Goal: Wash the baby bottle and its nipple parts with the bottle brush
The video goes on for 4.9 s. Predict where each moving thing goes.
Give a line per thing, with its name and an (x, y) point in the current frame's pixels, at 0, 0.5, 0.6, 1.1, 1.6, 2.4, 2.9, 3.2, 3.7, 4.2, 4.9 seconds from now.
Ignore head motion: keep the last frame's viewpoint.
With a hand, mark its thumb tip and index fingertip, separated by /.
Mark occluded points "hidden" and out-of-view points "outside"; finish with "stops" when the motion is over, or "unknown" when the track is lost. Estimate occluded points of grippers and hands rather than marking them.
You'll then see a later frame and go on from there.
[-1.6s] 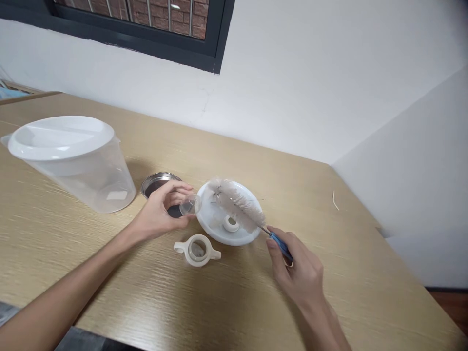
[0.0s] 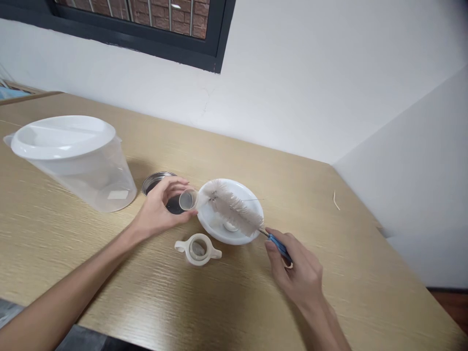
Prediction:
bottle brush with blue handle: (244, 217) (243, 218) (242, 216) (250, 211) (245, 216) (238, 221) (238, 225) (237, 226) (235, 229) (236, 236) (237, 231)
clear plastic bottle cap: (188, 200) (191, 198) (190, 199) (194, 200) (190, 198) (189, 196) (192, 206) (192, 206) (196, 212) (197, 217) (195, 213)
left hand: (197, 213)/(188, 184) (197, 214)/(187, 182) (198, 214)/(186, 182) (196, 214)/(188, 186) (197, 213)/(195, 188) (192, 205)/(195, 184) (194, 217)/(201, 196) (196, 218)/(202, 197) (199, 225)/(206, 201) (199, 234)/(203, 205) (198, 226)/(201, 202)
right hand: (269, 242)/(266, 233) (267, 242)/(265, 232) (266, 241)/(263, 231) (271, 238)/(269, 228) (268, 240)/(264, 229) (266, 240)/(260, 227) (270, 243)/(260, 232) (270, 243)/(259, 233) (266, 244)/(256, 234) (267, 246)/(253, 234) (265, 246)/(261, 244)

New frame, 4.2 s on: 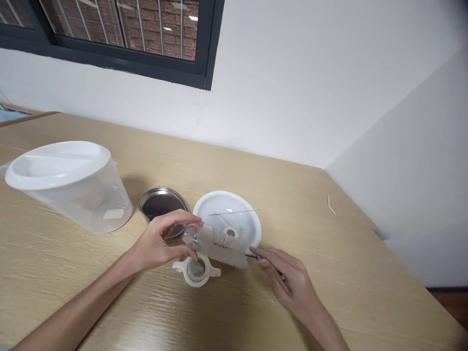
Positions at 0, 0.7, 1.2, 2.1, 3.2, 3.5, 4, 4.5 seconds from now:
clear plastic bottle cap: (193, 236) (192, 232) (189, 225) (189, 226) (190, 229) (190, 229) (190, 229) (189, 223)
left hand: (196, 254)/(199, 223) (195, 246)/(197, 221) (194, 240)/(193, 214) (194, 238)/(192, 214) (195, 244)/(197, 217) (195, 243)/(197, 217) (195, 244)/(197, 218) (194, 234)/(196, 214)
right hand: (265, 261)/(251, 249) (263, 261)/(259, 260) (262, 260)/(263, 258) (259, 260)/(259, 254) (267, 257)/(260, 255) (267, 257)/(261, 255) (267, 259)/(259, 256) (256, 261)/(259, 245)

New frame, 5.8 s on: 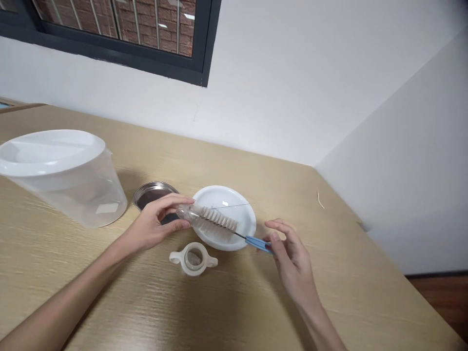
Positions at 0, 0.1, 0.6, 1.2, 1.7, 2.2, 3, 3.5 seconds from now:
bottle brush with blue handle: (229, 230) (230, 230) (232, 237) (228, 225) (227, 223) (227, 220) stops
clear plastic bottle cap: (186, 213) (187, 213) (192, 217) (186, 210) (185, 209) (183, 207) (179, 204) (178, 206)
left hand: (192, 222)/(196, 203) (193, 223)/(196, 203) (197, 228)/(201, 208) (192, 221)/(192, 195) (192, 219)/(188, 195) (189, 215)/(186, 198) (185, 212)/(183, 196) (185, 215)/(183, 197)
right hand: (273, 234)/(266, 225) (276, 232)/(268, 225) (268, 229)/(271, 222) (259, 233)/(259, 230) (274, 232)/(270, 239) (271, 232)/(270, 236) (268, 233)/(265, 238) (270, 234)/(266, 241)

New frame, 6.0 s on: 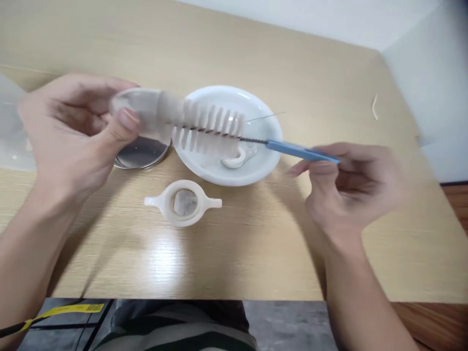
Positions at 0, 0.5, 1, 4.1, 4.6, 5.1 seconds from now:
bottle brush with blue handle: (230, 137) (239, 137) (220, 143) (344, 76) (343, 76) (276, 128)
clear plastic bottle cap: hidden (146, 121) (111, 99) outside outside (184, 89)
right hand: (314, 156)/(321, 156) (306, 160)/(335, 146) (288, 168)/(284, 164) (429, 122)/(363, 153) (422, 127)/(358, 153) (346, 149)/(315, 149)

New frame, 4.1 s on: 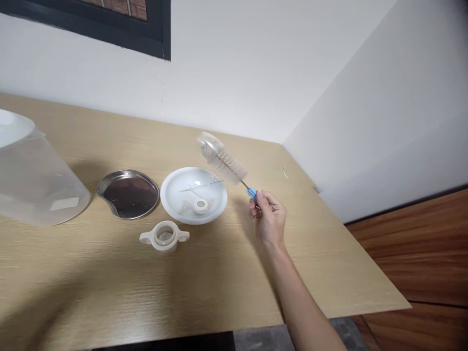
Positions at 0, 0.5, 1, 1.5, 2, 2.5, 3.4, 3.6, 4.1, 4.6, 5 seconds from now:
bottle brush with blue handle: (234, 174) (233, 174) (213, 193) (204, 207) (196, 206) (198, 213) stops
clear plastic bottle cap: (208, 145) (206, 145) (172, 178) (159, 200) (148, 199) (153, 204) stops
right hand: (258, 191)/(254, 202) (257, 192)/(253, 202) (237, 201)/(233, 201) (229, 207)/(230, 219) (221, 217)/(223, 207) (226, 212)/(219, 215) (226, 217)/(226, 213) (226, 215)/(225, 210) (226, 217)/(223, 209) stops

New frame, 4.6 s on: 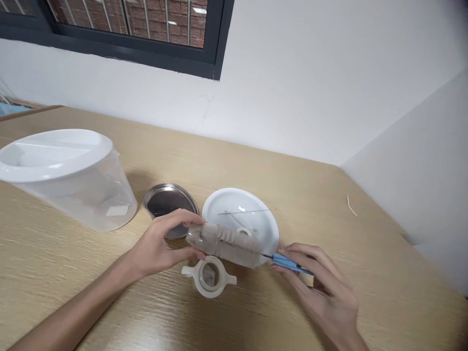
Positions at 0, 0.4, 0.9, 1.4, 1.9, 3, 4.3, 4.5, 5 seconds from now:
bottle brush with blue handle: (251, 251) (251, 251) (251, 252) (249, 250) (250, 251) (251, 256) (261, 244) (263, 237) (265, 227)
clear plastic bottle cap: (199, 236) (199, 236) (200, 237) (197, 230) (197, 232) (197, 236) (189, 215) stops
left hand: (201, 250)/(203, 224) (202, 252)/(204, 225) (201, 251)/(206, 226) (202, 246)/(203, 219) (202, 248)/(205, 221) (200, 252)/(205, 223) (190, 229)/(190, 202) (192, 229)/(187, 204) (192, 228)/(192, 201)
right hand: (280, 263)/(280, 256) (281, 263)/(279, 256) (286, 263)/(279, 264) (276, 265)/(284, 256) (281, 265)/(282, 258) (285, 269)/(282, 270) (289, 258)/(294, 277) (290, 256)/(289, 264) (293, 252)/(286, 245)

